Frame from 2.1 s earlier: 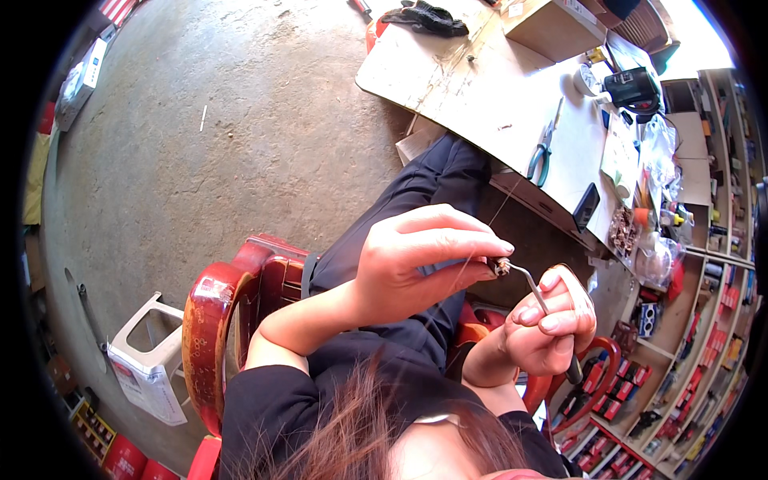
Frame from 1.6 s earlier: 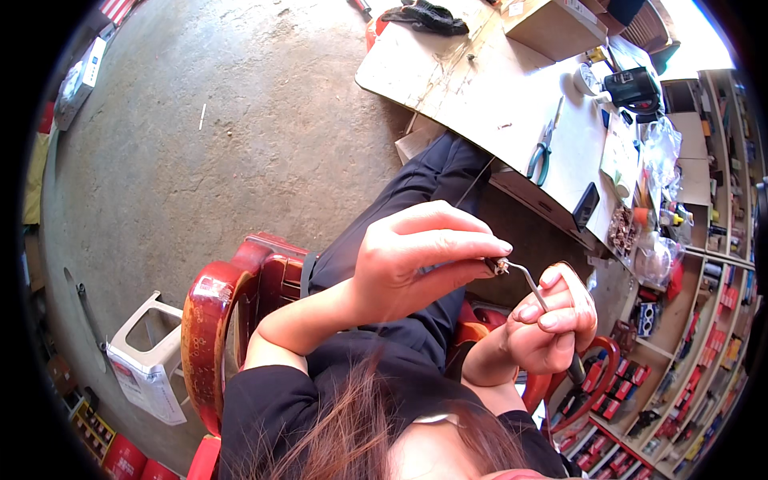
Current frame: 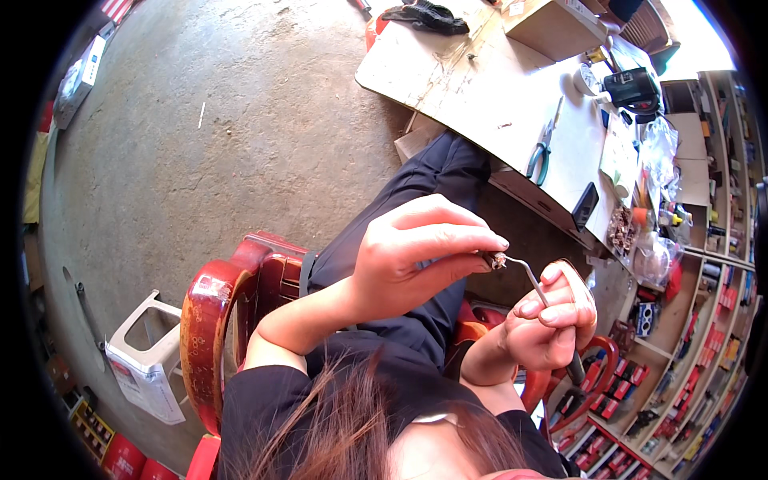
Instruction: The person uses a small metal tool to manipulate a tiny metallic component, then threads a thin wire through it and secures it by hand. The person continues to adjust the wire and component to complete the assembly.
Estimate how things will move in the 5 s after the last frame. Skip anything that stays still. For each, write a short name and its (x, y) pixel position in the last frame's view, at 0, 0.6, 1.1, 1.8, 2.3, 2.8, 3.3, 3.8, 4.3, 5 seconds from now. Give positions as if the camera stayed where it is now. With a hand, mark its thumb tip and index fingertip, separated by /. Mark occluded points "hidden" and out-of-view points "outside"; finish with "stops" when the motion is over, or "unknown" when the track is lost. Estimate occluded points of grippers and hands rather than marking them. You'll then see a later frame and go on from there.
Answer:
bent metal pick with black and yellow handle: (553, 317) (553, 315) (560, 298) (556, 280) (550, 279) (521, 280) (515, 272) (513, 272) (520, 275) (548, 317)
tiny metal motor rotor: (497, 260) (496, 256) (498, 258) (488, 242) (488, 251) (489, 257) (488, 256) (491, 260) (488, 254) (492, 254)
thin copper wire: (576, 271) (575, 269) (577, 259) (567, 252) (564, 254) (544, 248) (537, 242) (535, 239) (539, 243) (572, 270)
left hand: (481, 265)/(499, 242) (477, 263)/(495, 239) (482, 265)/(495, 240) (480, 244)/(487, 225) (474, 249)/(485, 237) (479, 273)/(475, 245) (480, 269)/(488, 243) (477, 271)/(493, 244) (477, 273)/(488, 241) (480, 266)/(492, 241)
right hand: (580, 328)/(540, 318) (579, 333)/(542, 317) (575, 304)/(553, 292) (565, 293)/(549, 262) (544, 293)/(542, 266) (492, 263)/(506, 256) (488, 255)/(500, 243) (485, 254)/(499, 234) (502, 260)/(507, 245) (581, 363)/(537, 315)

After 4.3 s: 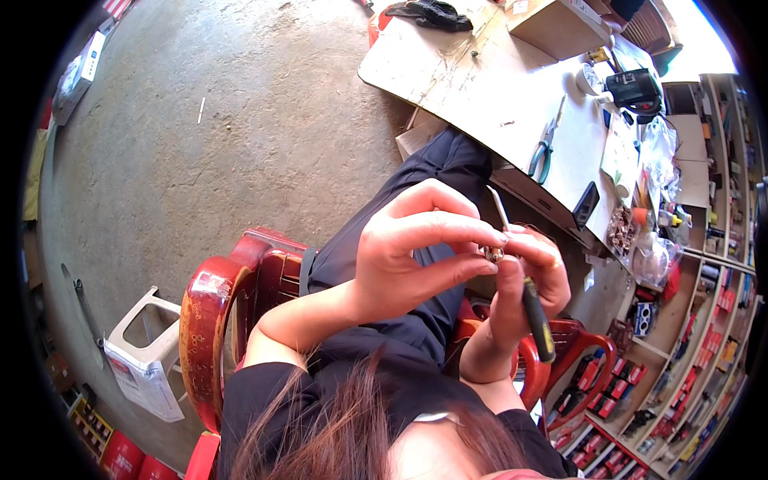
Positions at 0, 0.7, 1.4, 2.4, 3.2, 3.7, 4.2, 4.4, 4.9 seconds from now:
bent metal pick with black and yellow handle: (524, 274) (553, 315) (547, 315) (534, 317) (518, 303) (535, 309) stops
tiny metal motor rotor: (493, 252) (497, 252) (494, 250) (486, 240) (483, 240) (481, 235) (483, 236) (487, 237) (490, 236)
thin copper wire: (544, 241) (577, 269) (578, 272) (573, 294) (561, 303) (573, 289) stops
left hand: (482, 271)/(494, 239) (485, 264)/(498, 239) (480, 259)/(494, 237) (477, 254)/(483, 228) (473, 254)/(477, 229) (472, 254)/(472, 224) (476, 254)/(477, 223) (476, 252)/(481, 225) (480, 250)/(482, 227)
right hand: (507, 258)/(512, 243) (586, 362)/(541, 314) (572, 355)/(535, 309) (545, 346)/(517, 304) (498, 314)/(502, 281) (548, 348)/(517, 301) (552, 351)/(517, 303) stops

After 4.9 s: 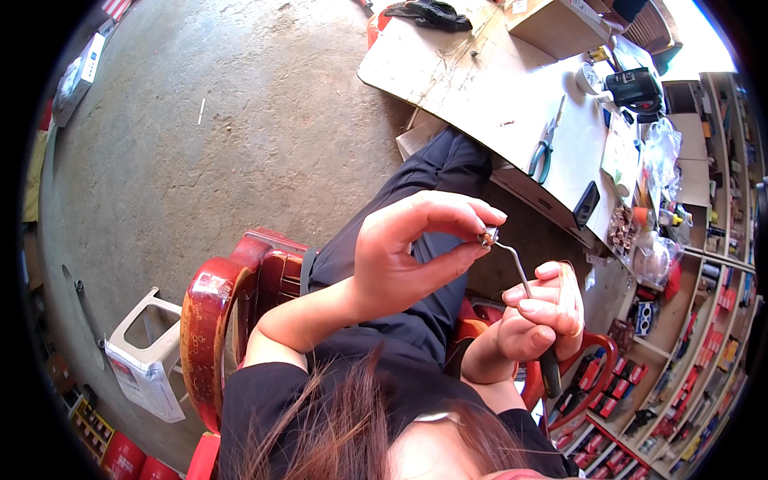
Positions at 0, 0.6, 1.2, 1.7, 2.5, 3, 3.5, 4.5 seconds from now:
bent metal pick with black and yellow handle: (535, 312) (532, 312) (536, 306) (553, 275) (543, 256) (554, 257) (510, 155) (521, 132)
tiny metal motor rotor: (488, 236) (488, 236) (486, 236) (483, 236) (487, 237) (486, 231) (468, 217) (458, 212)
thin copper wire: (575, 288) (572, 288) (574, 285) (558, 240) (535, 227) (554, 231) hidden hidden
left hand: (478, 250)/(480, 227) (473, 254)/(475, 228) (474, 252)/(472, 220) (474, 248)/(474, 222) (476, 253)/(478, 224) (476, 246)/(476, 219) (457, 225)/(458, 196) (449, 229)/(455, 196)
right hand: (554, 353)/(516, 304) (553, 352)/(517, 304) (557, 347)/(519, 300) (584, 273)/(540, 270) (575, 247)/(550, 260) (585, 258)/(554, 255) (492, 140)/(494, 158) (528, 131)/(530, 123)

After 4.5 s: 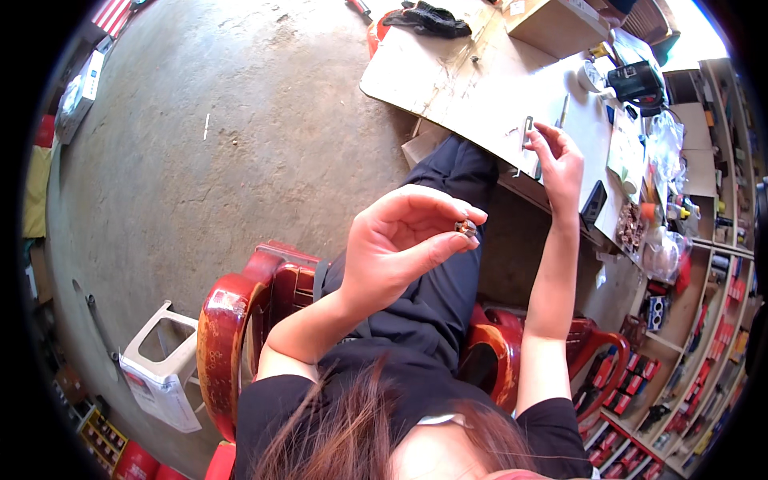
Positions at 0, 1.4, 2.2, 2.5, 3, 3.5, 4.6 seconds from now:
tiny metal motor rotor: (466, 228) (476, 232) (487, 231) (490, 238) (496, 243) (491, 237) hidden
thin copper wire: hidden (533, 207) (567, 212) (562, 219) (554, 214) (552, 215) (561, 222)
left hand: (457, 245)/(461, 212) (487, 267)/(498, 211) (481, 228)/(507, 227) (485, 238)/(507, 235) (494, 252)/(510, 233) (483, 241)/(501, 230) (472, 220)/(504, 223)
right hand: (533, 137)/(534, 128) (503, 233)/(514, 233) (532, 234)/(539, 232) (515, 247)/(521, 208) (512, 241)/(522, 236) (511, 239)/(520, 238) (522, 245)/(533, 243)

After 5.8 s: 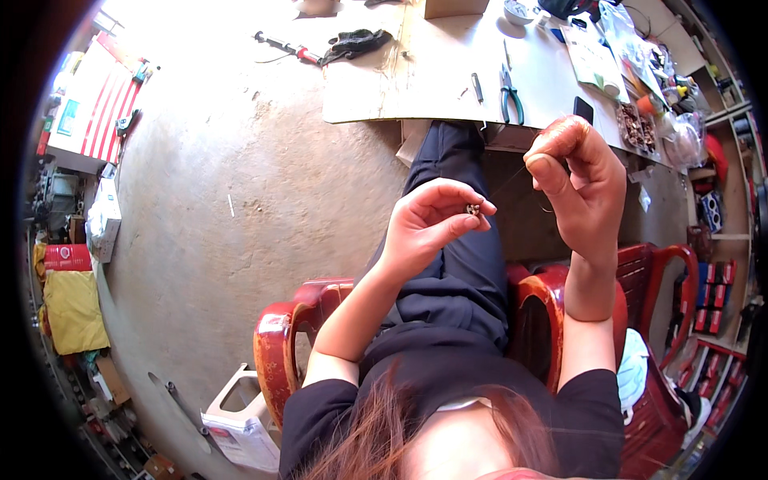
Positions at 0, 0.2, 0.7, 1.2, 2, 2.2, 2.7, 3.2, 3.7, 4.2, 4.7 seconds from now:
tiny metal motor rotor: (473, 210) (475, 213) (459, 211) (456, 185) (476, 180) (482, 176) (470, 169) (473, 172) (478, 196) hidden hidden
thin copper wire: (558, 138) (567, 158) (564, 184) (564, 146) (576, 116) (574, 119) (590, 130) (612, 128) (595, 129) (579, 154) (562, 155)
left hand: (473, 220)/(476, 197) (477, 227)/(473, 206) (465, 221)/(452, 207) (440, 185)/(464, 168) (468, 185)/(473, 172) (474, 181)/(474, 171) (461, 169)/(470, 153) (468, 176)/(474, 160) (488, 172)/(505, 159) (530, 193)/(535, 202) (526, 168)/(539, 172)
right hand: (529, 161)/(540, 162) (537, 186)/(548, 186) (529, 215)/(542, 212) (539, 169)/(547, 166) (556, 135)/(558, 128) (549, 139)/(553, 133) (563, 154)/(565, 150) (605, 151)/(598, 151) (580, 167)/(582, 160) (565, 170)/(565, 169) (611, 144)/(590, 170)

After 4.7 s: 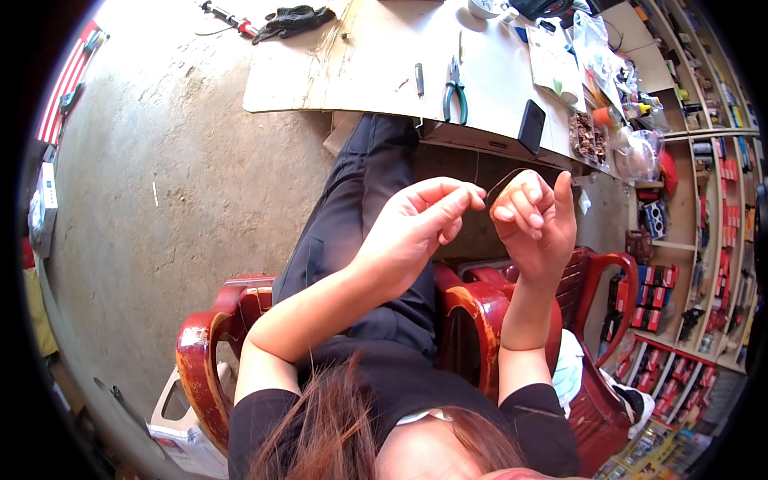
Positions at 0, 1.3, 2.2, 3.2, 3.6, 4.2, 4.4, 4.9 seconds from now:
thin copper wire: (509, 178) (510, 176) (487, 199) (442, 223) (443, 222) (456, 230) (463, 230) (468, 226)
left hand: (462, 191)/(478, 195) (447, 195)/(454, 199) (427, 185)/(432, 190) (412, 229)/(421, 216) (414, 228)/(422, 216) (431, 227)/(445, 210) (433, 233)/(442, 227) (447, 230)/(453, 224)
right hand: (570, 169)/(540, 200) (483, 198)/(479, 170) (510, 195)/(480, 216) (451, 221)/(427, 239) (444, 222)/(421, 238) (464, 234)/(451, 260) (473, 236)/(461, 264) (492, 217)/(473, 242)

